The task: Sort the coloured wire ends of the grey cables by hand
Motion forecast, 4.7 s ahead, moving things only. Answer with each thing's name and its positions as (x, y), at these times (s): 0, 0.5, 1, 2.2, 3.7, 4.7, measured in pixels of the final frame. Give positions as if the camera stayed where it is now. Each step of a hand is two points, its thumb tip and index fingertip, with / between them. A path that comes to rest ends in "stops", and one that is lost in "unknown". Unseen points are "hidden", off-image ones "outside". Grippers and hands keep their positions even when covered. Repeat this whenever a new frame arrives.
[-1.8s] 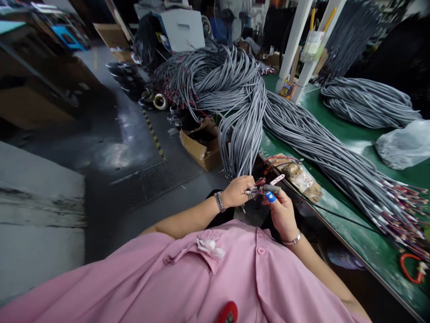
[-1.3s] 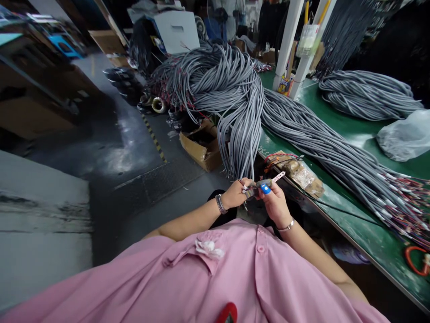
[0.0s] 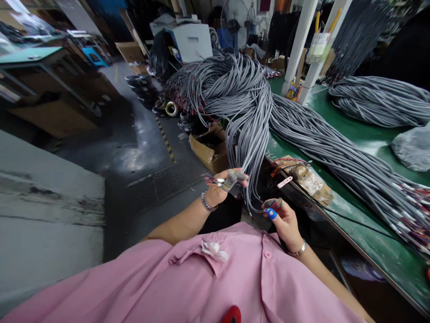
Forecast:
bunch of grey cables with coloured wire ends: (227, 182) (268, 199) (265, 198) (264, 195) (265, 192) (269, 193)
left hand: (236, 177)/(245, 178) (272, 201)/(272, 200) (265, 200)/(264, 198) (270, 198)/(264, 203) (275, 192)/(268, 198) (278, 194)/(271, 199)
right hand: (269, 211)/(268, 207) (276, 202)/(277, 201) (277, 197)/(276, 197) (273, 193)/(272, 193) (292, 182)/(281, 185) (299, 180)/(284, 180)

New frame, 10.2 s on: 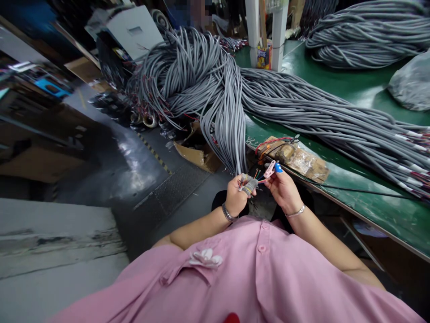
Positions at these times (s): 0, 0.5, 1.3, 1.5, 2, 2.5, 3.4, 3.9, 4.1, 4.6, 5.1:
left hand: (256, 181)/(253, 187) (259, 181)/(256, 186) (256, 188)/(253, 193) (258, 190)/(253, 194) (257, 190)/(254, 200) (259, 187)/(255, 193) (261, 189)/(255, 196) (258, 187)/(253, 196) (258, 187)/(253, 197) (257, 187)/(254, 194) (262, 182)/(257, 189)
right hand: (278, 166)/(271, 171) (279, 162)/(271, 167) (262, 187)/(259, 184) (260, 186)/(258, 184) (260, 186)/(258, 184) (263, 183)/(262, 179) (262, 184)/(261, 183) (263, 183)/(262, 183) (262, 185)/(260, 181) (262, 186)/(262, 185) (282, 166)/(267, 173)

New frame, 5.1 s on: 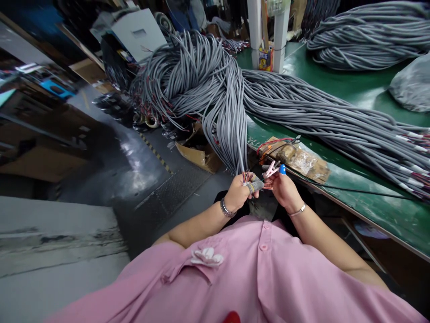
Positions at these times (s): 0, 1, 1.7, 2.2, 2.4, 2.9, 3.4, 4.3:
left hand: (264, 182)/(258, 189) (262, 188)/(256, 194) (261, 187)/(257, 194) (260, 191)/(257, 200) (260, 190)/(257, 198) (258, 194)/(256, 201) (256, 190)/(255, 199) (256, 191)/(255, 198)
right hand: (283, 167)/(269, 174) (269, 185)/(265, 187) (265, 192)/(264, 186) (271, 184)/(271, 185) (267, 190)/(265, 187) (256, 187)/(257, 188) (256, 186)/(255, 182) (257, 185)/(259, 186)

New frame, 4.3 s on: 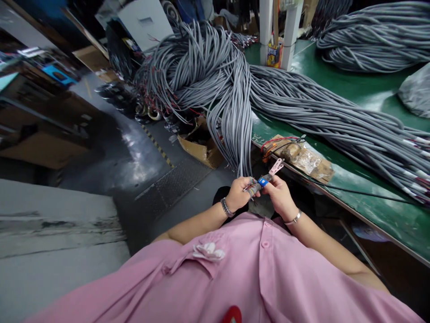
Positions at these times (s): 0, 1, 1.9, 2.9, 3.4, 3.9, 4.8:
bunch of grey cables with coloured wire ends: (253, 186) (252, 181) (258, 178) stops
left hand: (259, 187)/(258, 194) (258, 181)/(255, 189) (271, 180)/(266, 187) (269, 179)/(264, 188) stops
right hand: (261, 181)/(263, 183) (264, 184)/(265, 186) (285, 165)/(274, 172) (285, 163)/(275, 168) stops

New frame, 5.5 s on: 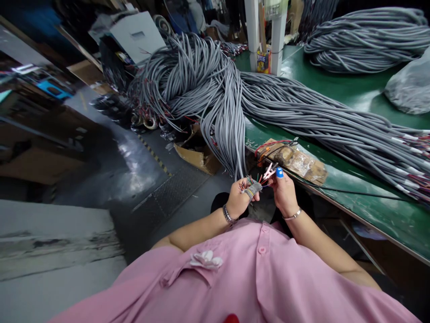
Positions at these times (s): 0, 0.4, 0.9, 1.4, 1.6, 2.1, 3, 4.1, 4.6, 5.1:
right hand: (279, 169)/(271, 175) (277, 166)/(269, 170) (279, 166)/(268, 171) (284, 165)/(269, 171) (279, 167)/(269, 170) (280, 167)/(268, 171) (263, 186)/(261, 187) (258, 187)/(259, 188) (274, 171)/(265, 177) (278, 166)/(268, 172)

